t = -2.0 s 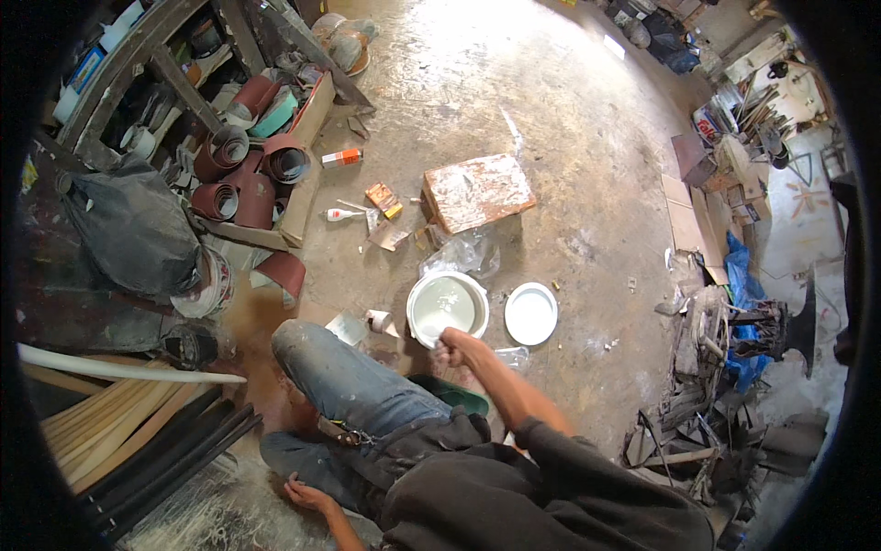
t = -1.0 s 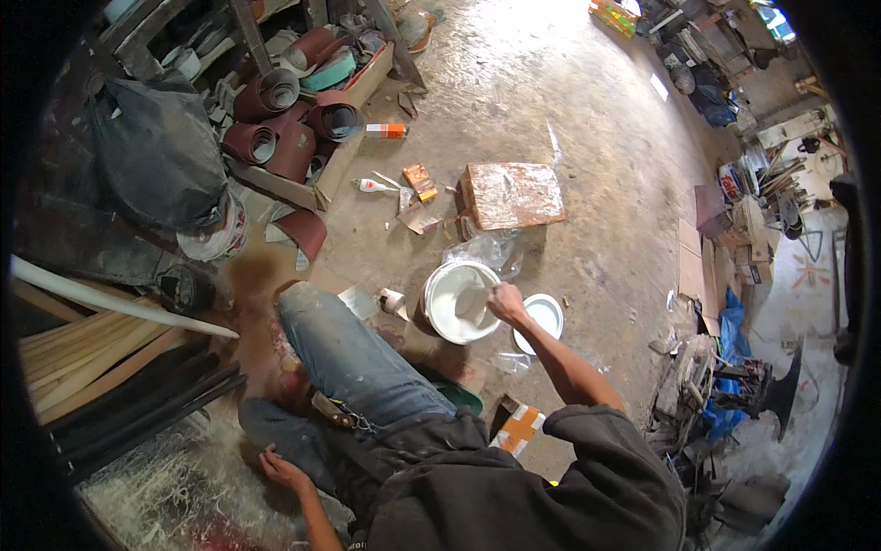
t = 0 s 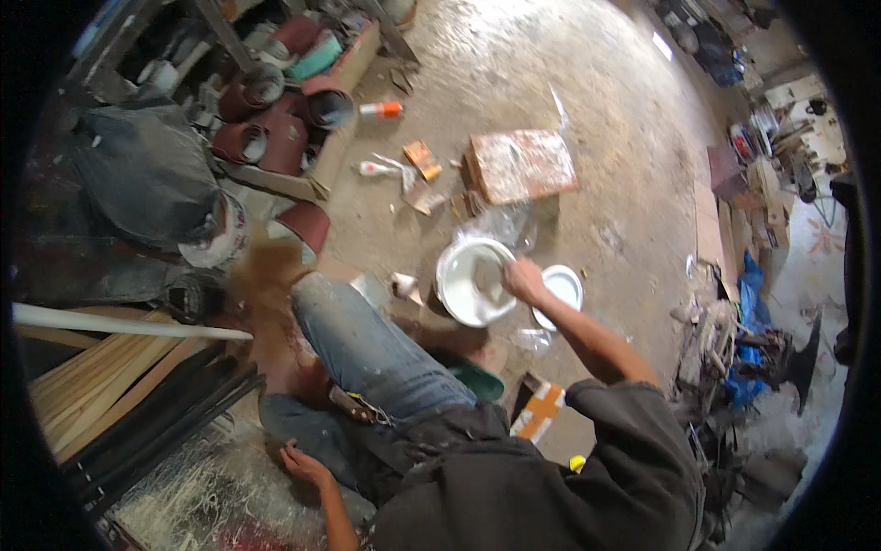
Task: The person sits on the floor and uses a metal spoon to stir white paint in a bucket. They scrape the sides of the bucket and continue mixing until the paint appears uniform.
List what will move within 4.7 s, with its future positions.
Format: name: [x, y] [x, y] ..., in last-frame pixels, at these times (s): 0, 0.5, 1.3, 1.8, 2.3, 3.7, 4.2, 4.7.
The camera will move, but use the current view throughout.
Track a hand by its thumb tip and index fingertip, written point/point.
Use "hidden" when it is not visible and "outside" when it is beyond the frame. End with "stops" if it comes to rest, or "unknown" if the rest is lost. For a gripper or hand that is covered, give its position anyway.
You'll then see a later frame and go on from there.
metal spoon: [497, 287] [470, 291] [483, 280] [503, 303] [492, 300] [481, 288] [486, 275] [460, 289]
right hand: [493, 296]/[495, 297] [476, 292]/[486, 295] [487, 280]/[488, 278] [501, 296]/[507, 294] [490, 307]/[494, 307] [485, 283]/[490, 286] [490, 265]/[495, 263] [467, 302]/[467, 310]

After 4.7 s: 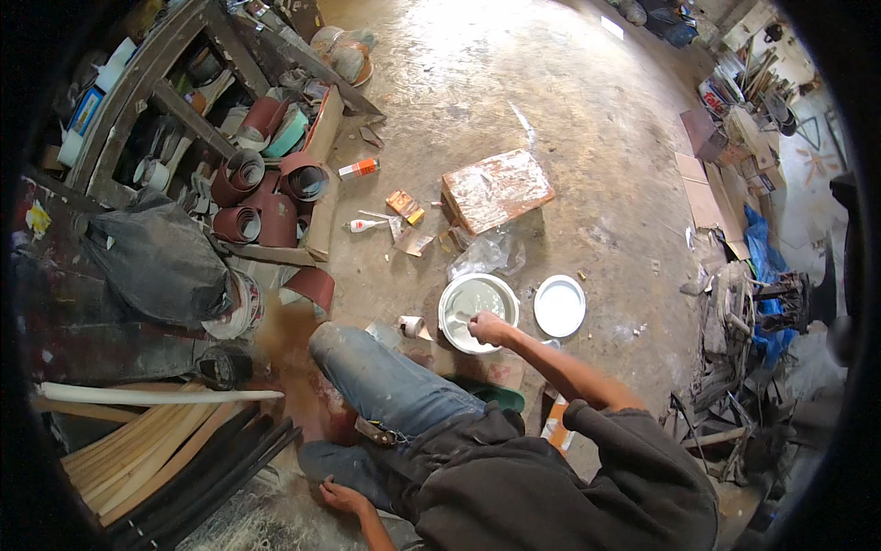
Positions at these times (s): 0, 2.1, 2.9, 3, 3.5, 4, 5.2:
metal spoon: [463, 318] [475, 327] [484, 332] [494, 335] [504, 333] [474, 293] [507, 334]
right hand: [471, 329]/[473, 336] [490, 330]/[492, 336] [498, 330]/[501, 331] [506, 328]/[511, 327] [514, 316]/[516, 319] [482, 302]/[485, 297] [517, 327]/[520, 331]

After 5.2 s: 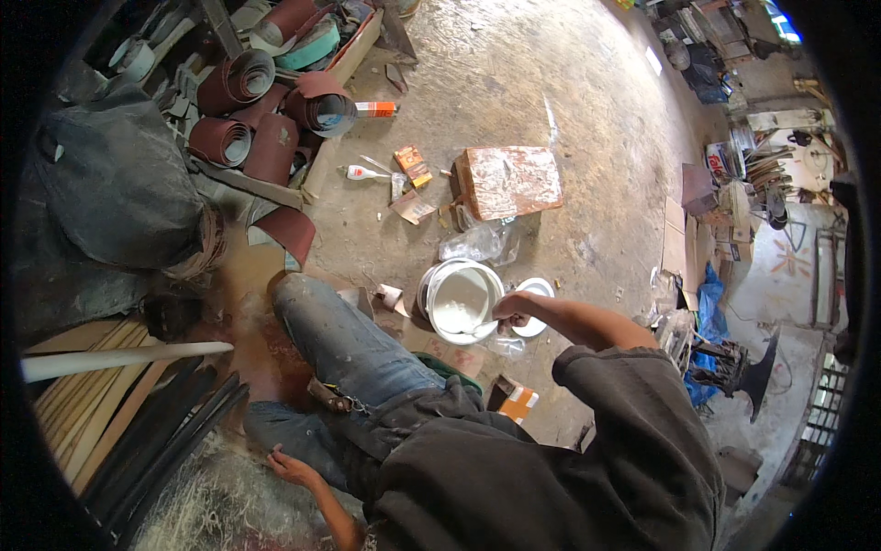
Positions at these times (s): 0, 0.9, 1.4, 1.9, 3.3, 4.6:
metal spoon: [480, 325] [462, 286] [478, 284] [484, 296] [470, 312] [468, 308]
right hand: [493, 321]/[494, 325] [466, 291]/[473, 299] [499, 304]/[500, 296] [494, 316]/[498, 320] [473, 304]/[479, 307] [484, 310]/[489, 312]

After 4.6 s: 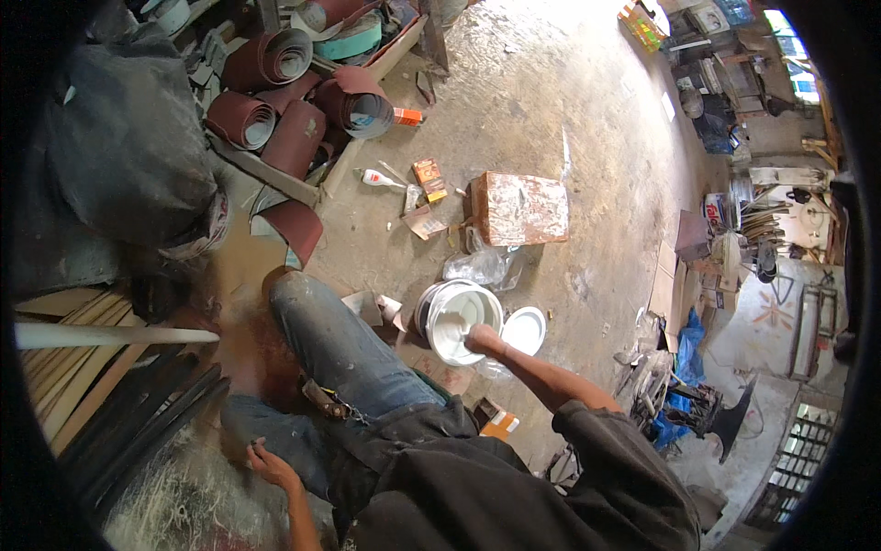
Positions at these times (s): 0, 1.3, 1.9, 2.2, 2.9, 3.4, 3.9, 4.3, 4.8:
right hand: [477, 333]/[481, 334] [489, 337]/[494, 342] [472, 315]/[478, 315] [469, 325]/[477, 332] [470, 348]/[469, 356] [478, 318]/[481, 321] [471, 303]/[466, 312] [470, 341]/[472, 340] [482, 341]/[485, 343]

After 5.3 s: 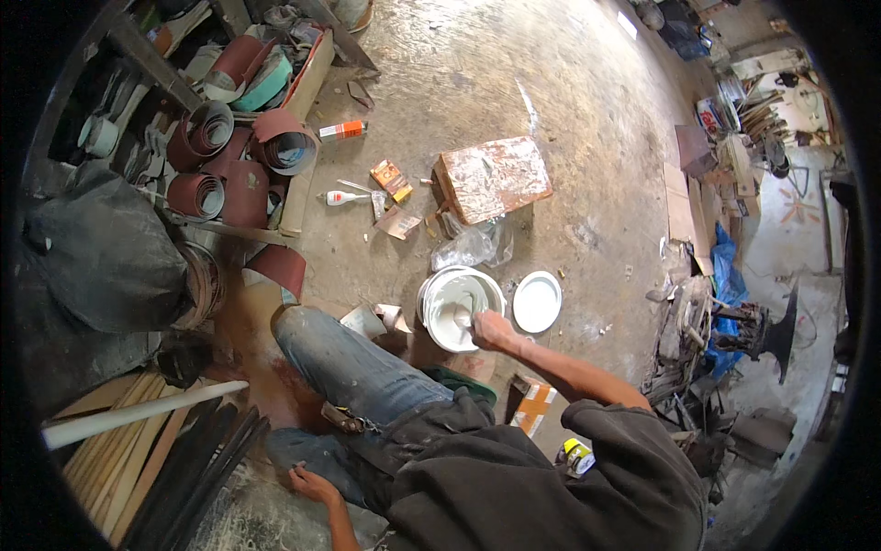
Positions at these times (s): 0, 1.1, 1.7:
metal spoon: [465, 320] [475, 314] [485, 303]

